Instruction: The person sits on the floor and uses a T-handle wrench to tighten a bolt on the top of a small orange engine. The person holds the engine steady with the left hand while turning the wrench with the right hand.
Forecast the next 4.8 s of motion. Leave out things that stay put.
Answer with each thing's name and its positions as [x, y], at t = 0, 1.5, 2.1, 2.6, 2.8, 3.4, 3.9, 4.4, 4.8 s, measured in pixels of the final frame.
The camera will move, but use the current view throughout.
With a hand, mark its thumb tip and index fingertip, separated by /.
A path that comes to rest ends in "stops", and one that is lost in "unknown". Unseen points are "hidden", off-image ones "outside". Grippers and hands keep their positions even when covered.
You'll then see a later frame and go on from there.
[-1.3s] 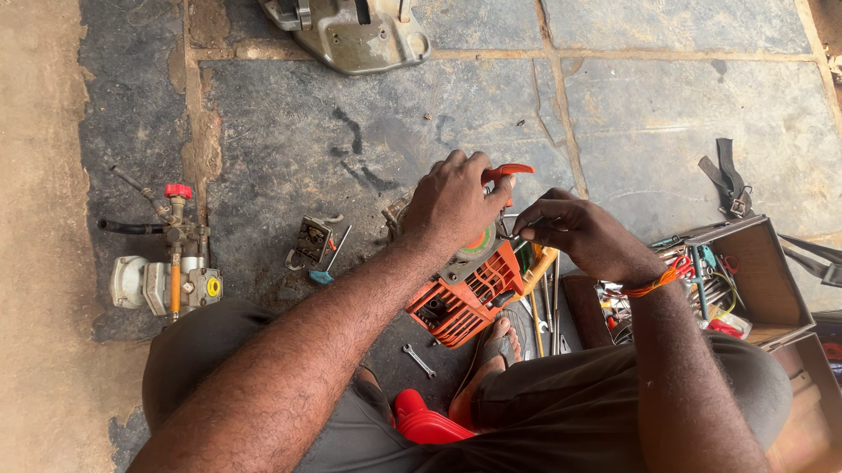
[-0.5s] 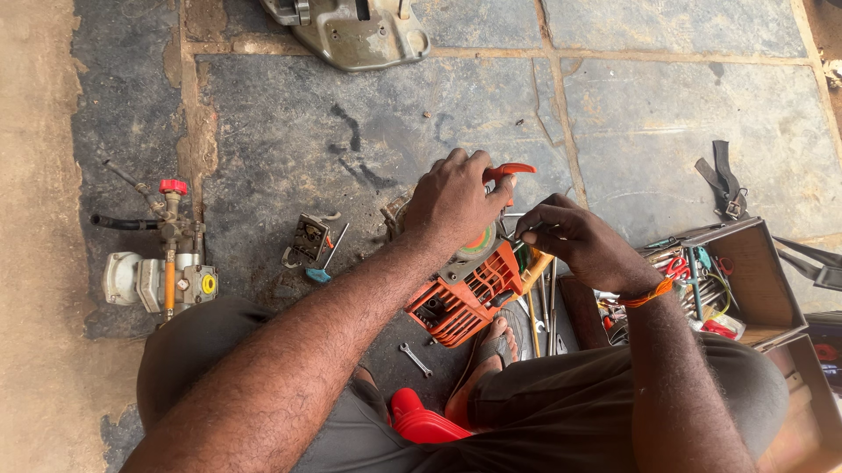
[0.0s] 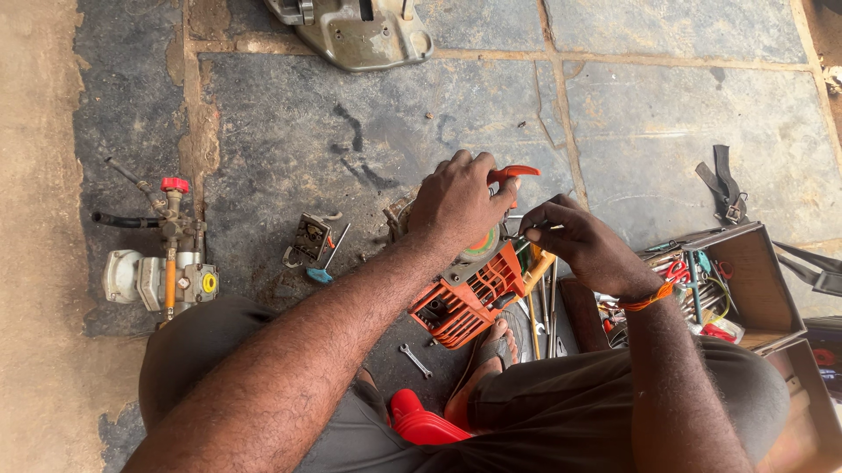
right hand: [530, 236]/[522, 232] [528, 251]/[541, 235] [486, 254]/[495, 246] [535, 237]/[524, 233] [530, 244]/[519, 234] [516, 243]/[508, 237] [517, 247]/[507, 236] [519, 248]/[524, 222] [442, 291]/[464, 273]

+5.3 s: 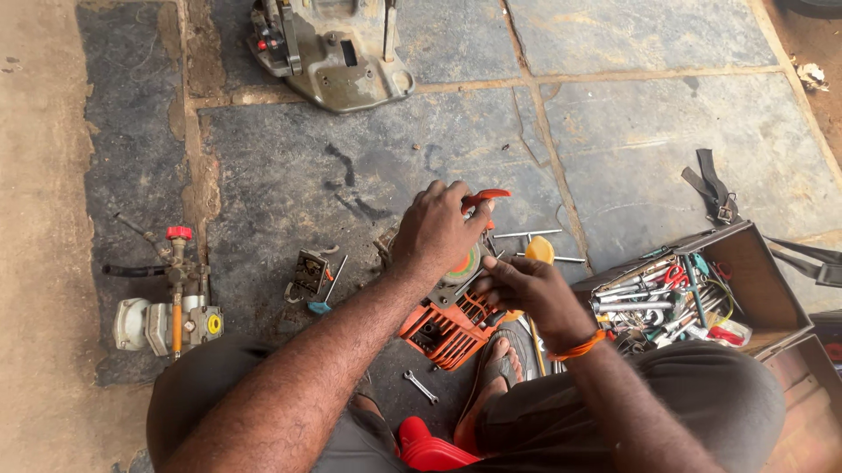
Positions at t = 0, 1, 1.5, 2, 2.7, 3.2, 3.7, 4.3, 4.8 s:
right hand: [495, 262]/[484, 273] [505, 263]/[500, 258] [508, 267]/[506, 257] [514, 264]/[505, 256] [512, 268]/[504, 257] [517, 290]/[521, 239] [493, 268]/[500, 256] [519, 268]/[508, 255] [511, 264]/[505, 259]

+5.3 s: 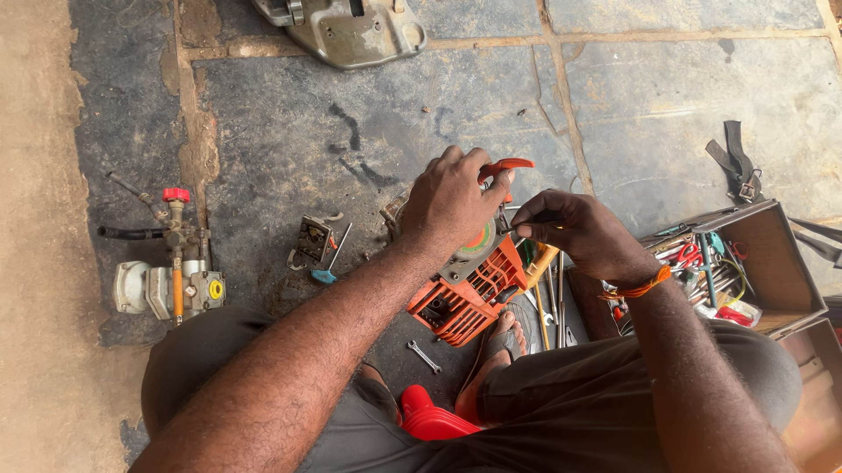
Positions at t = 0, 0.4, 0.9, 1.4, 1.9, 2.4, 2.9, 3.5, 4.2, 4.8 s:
right hand: [523, 235]/[516, 228] [522, 238]/[514, 228] [513, 237]/[504, 229] [516, 266]/[521, 232] [481, 258]/[496, 231] [497, 254]/[501, 245] [531, 232]/[522, 231] [524, 242]/[515, 229] [515, 248]/[524, 227] [497, 244]/[500, 233]

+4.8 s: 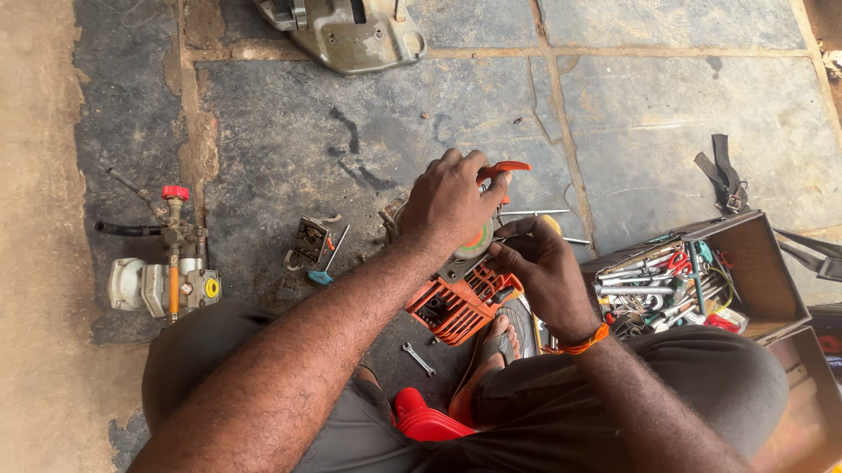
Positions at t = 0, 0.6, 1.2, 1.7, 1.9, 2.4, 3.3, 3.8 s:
right hand: [493, 247]/[496, 236] [528, 239]/[520, 232] [522, 233]/[514, 231] [521, 234]/[511, 225] [517, 233]/[509, 223] [516, 250]/[526, 224] [538, 239]/[540, 212] [530, 233]/[521, 236]

